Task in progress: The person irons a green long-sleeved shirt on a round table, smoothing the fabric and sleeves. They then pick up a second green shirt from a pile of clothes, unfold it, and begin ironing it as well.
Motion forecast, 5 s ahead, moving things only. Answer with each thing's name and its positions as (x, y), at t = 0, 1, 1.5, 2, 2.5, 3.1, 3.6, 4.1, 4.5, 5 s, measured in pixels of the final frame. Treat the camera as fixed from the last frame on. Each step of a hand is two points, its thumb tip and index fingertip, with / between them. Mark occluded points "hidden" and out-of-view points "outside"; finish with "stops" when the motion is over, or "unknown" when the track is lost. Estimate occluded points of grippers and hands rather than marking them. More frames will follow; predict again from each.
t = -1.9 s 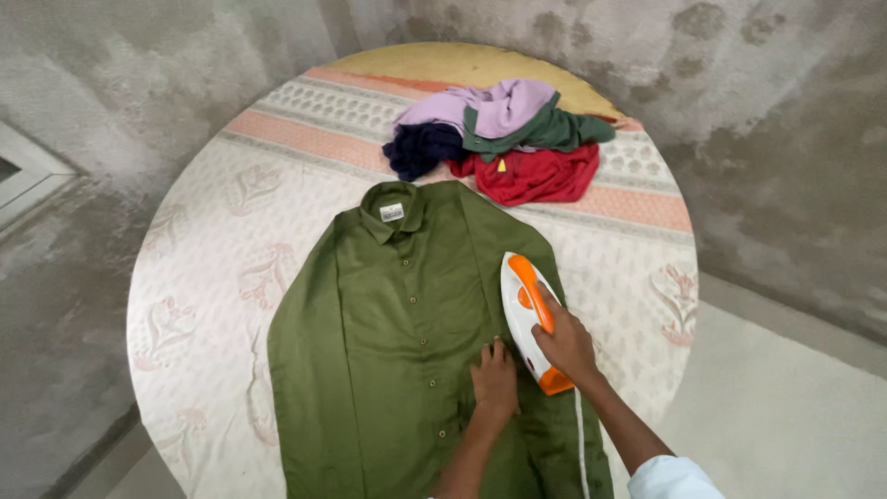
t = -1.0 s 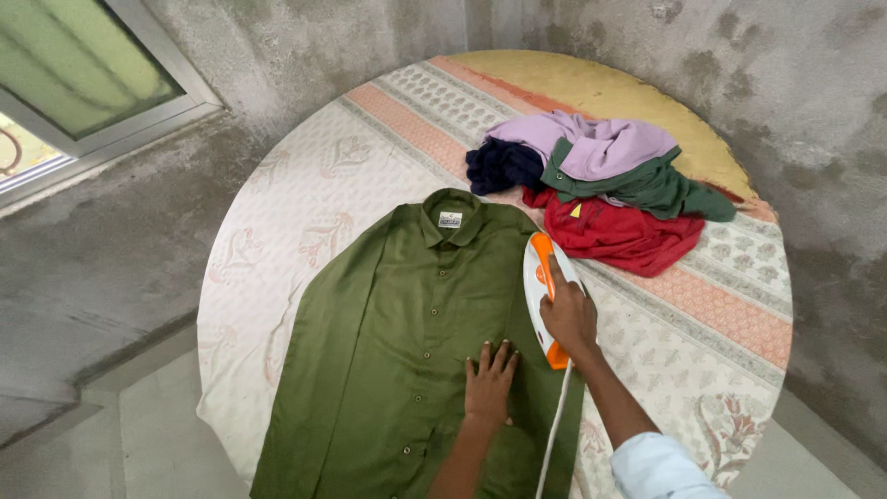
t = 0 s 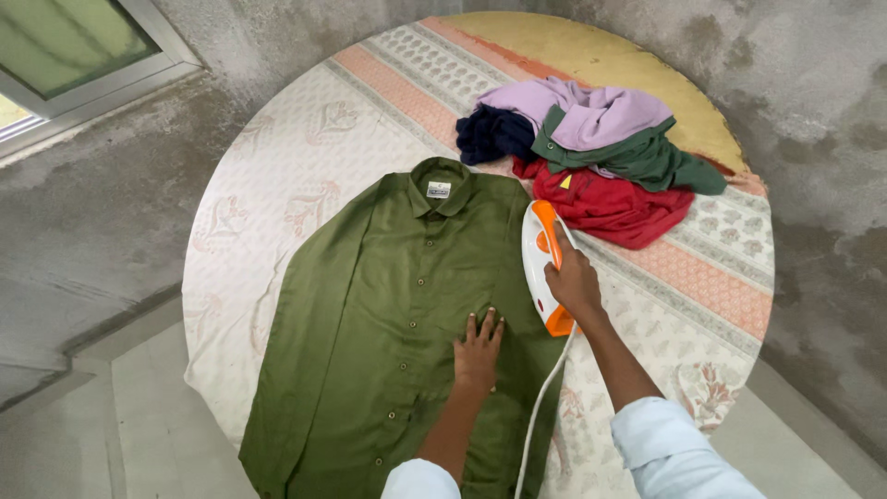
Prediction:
white and orange iron: (549, 266) (493, 464) (492, 472) outside outside (486, 468) (490, 395) (471, 296) (469, 293) (539, 370)
left hand: (489, 386)/(500, 319) (474, 492)/(479, 442) outside/(485, 447) outside/(491, 442) outside/(475, 433) outside/(469, 430) (475, 462)/(470, 378) (471, 461)/(491, 378) (469, 457)/(491, 372) (466, 455)/(488, 369)
right hand: (550, 267)/(561, 221) (517, 443)/(548, 393) (519, 446)/(551, 400) (528, 492)/(557, 442) (519, 490)/(532, 432) (493, 441)/(495, 384) (526, 393)/(511, 340) (508, 302)/(504, 256) (506, 305)/(507, 256) (580, 382)/(592, 330)

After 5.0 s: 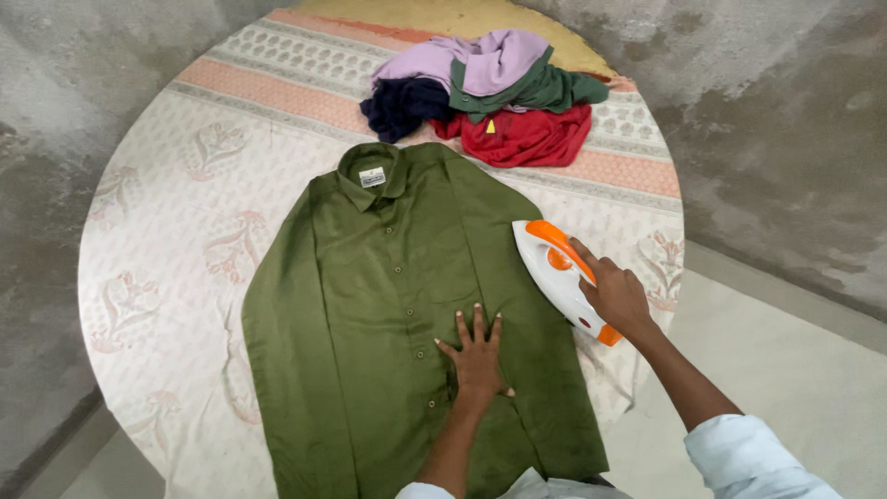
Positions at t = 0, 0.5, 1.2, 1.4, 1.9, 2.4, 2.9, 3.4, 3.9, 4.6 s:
white and orange iron: (565, 279) (617, 213) (624, 163) (630, 164) (643, 198) (645, 211) (651, 221) stops
left hand: (511, 396)/(495, 316) (507, 389)/(497, 314) (492, 372)/(492, 315) (488, 363)/(491, 315) (490, 364)/(488, 316) (488, 363)/(487, 315) (508, 397)/(497, 322) (498, 465)/(480, 424) (397, 390)/(383, 366) (295, 234)/(274, 217)
right hand: (583, 283)/(577, 236) (616, 226)/(619, 204) (612, 216)/(613, 181) (612, 224)/(617, 193) (611, 252)/(619, 236) (615, 257)/(622, 241) (640, 292)/(656, 271) (527, 413)/(523, 391) (496, 347)/(495, 327) (464, 194)/(469, 174)

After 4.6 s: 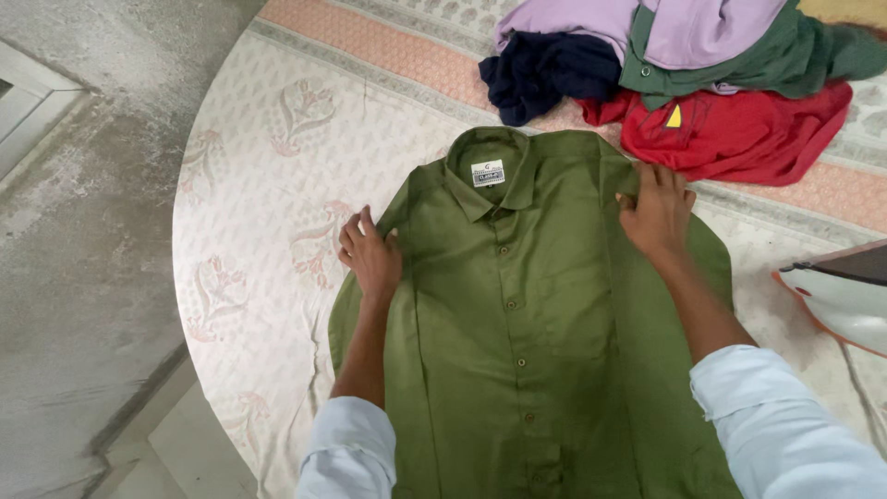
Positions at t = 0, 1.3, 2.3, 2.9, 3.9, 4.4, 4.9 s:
olive green long-sleeved shirt: (524, 374) outside outside outside outside (170, 165) (274, 142)
left hand: (394, 235)/(370, 213) outside outside outside outside (167, 34)/(195, 30) (292, 39)/(310, 39)
right hand: (624, 198)/(639, 168) outside (20, 419)/(28, 372) outside outside (261, 133)/(275, 123) (379, 38)/(383, 29)

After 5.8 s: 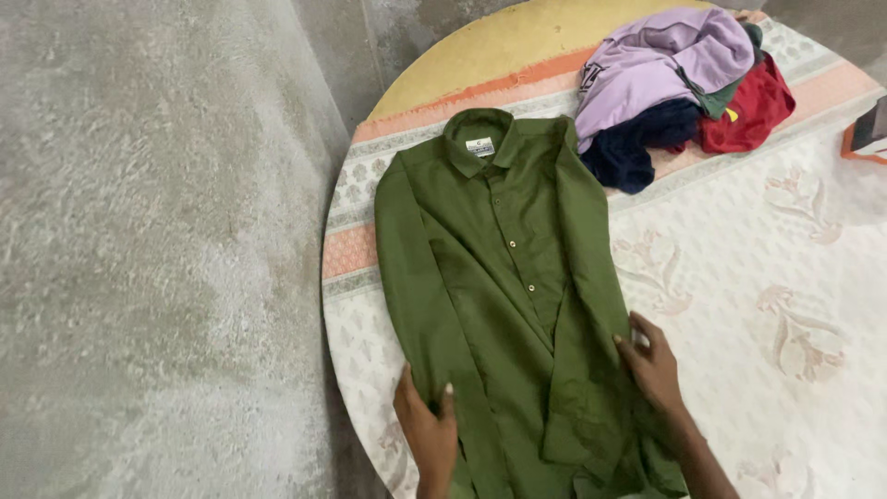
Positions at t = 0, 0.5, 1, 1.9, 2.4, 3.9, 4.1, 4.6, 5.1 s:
olive green long-sleeved shirt: (520, 305) (516, 321) (540, 320) (541, 331) (539, 333) (529, 333) (524, 323) stops
left hand: (448, 387)/(405, 364) (479, 476)/(450, 459) (545, 458)/(532, 432) (446, 489)/(437, 469) outside (405, 371)/(394, 351) (488, 397)/(484, 349) (420, 288)/(403, 257) (382, 229)/(385, 225)
right hand: (621, 341)/(636, 318) (625, 439)/(652, 401) (643, 454)/(660, 414) (727, 432)/(712, 426) (730, 460)/(722, 452) (488, 450)/(484, 407) (489, 465)/(484, 430) (481, 432)/(485, 395) (452, 420)/(460, 378)

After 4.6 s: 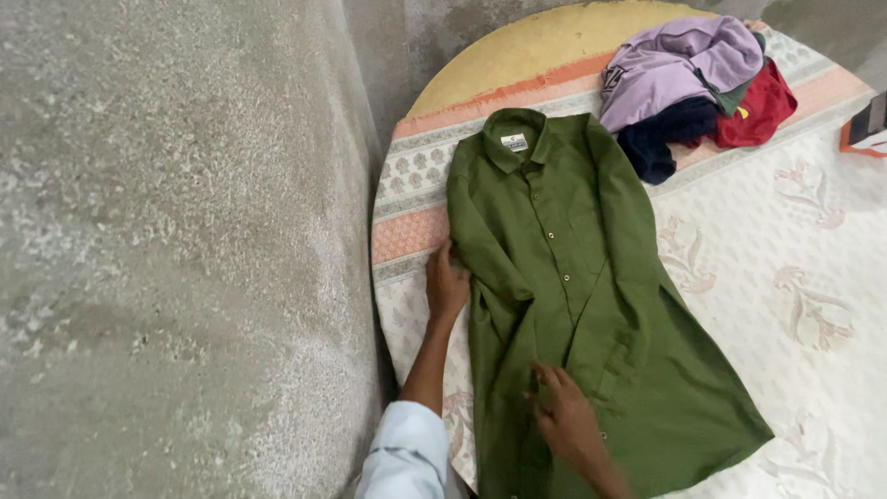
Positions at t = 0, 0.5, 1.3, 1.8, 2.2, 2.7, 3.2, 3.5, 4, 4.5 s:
olive green long-sleeved shirt: (568, 305) (567, 300) (567, 299) (575, 292) (585, 300) (596, 311) (576, 301) (579, 301) (568, 290) (556, 276)
left hand: (462, 270)/(446, 241) (428, 214)/(429, 211) (438, 288)/(435, 282) (474, 409)/(469, 400) (490, 442)/(473, 420) (484, 404)/(494, 387) (480, 446)/(464, 426) (477, 442)/(455, 419) (455, 381)/(430, 367) (417, 243)/(405, 238)
right hand: (533, 397)/(533, 365) (504, 388)/(508, 350) (504, 383)/(517, 363) (518, 397)/(514, 399) (534, 413)/(526, 410) (538, 417)/(520, 403) (521, 461)/(529, 419) (522, 472)/(524, 419) (514, 394)/(510, 370) (472, 237)/(474, 225)

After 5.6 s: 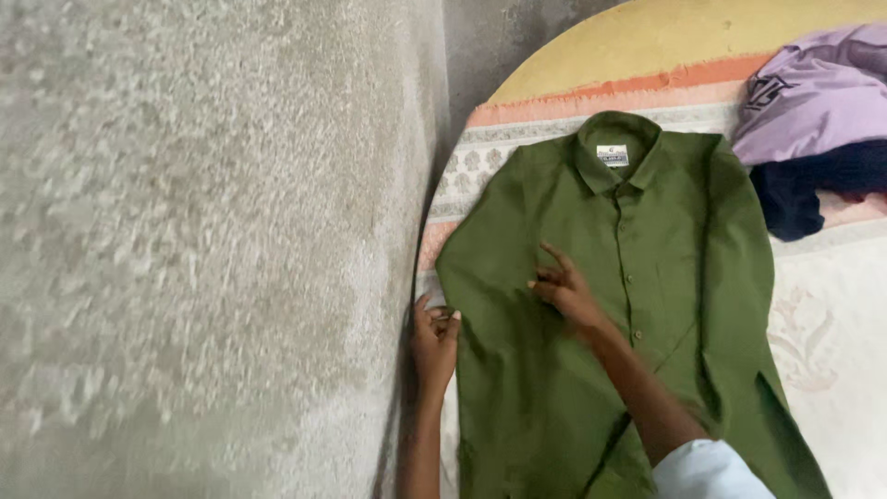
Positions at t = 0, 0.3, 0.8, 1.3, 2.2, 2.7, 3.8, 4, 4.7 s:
olive green long-sleeved shirt: (631, 347) (642, 368) (656, 399) (671, 420) (633, 395) (638, 404) (631, 382) (630, 363) (623, 330)
left hand: (457, 314)/(431, 292) (467, 384)/(446, 362) (459, 484)/(441, 471) outside outside outside (712, 334)/(669, 304) (712, 277)/(670, 254) (715, 180)/(670, 161)
right hand: (535, 285)/(548, 248) (546, 399)/(558, 354) outside outside outside outside (806, 372)/(775, 343) (780, 311)/(755, 290) (785, 259)/(769, 241)

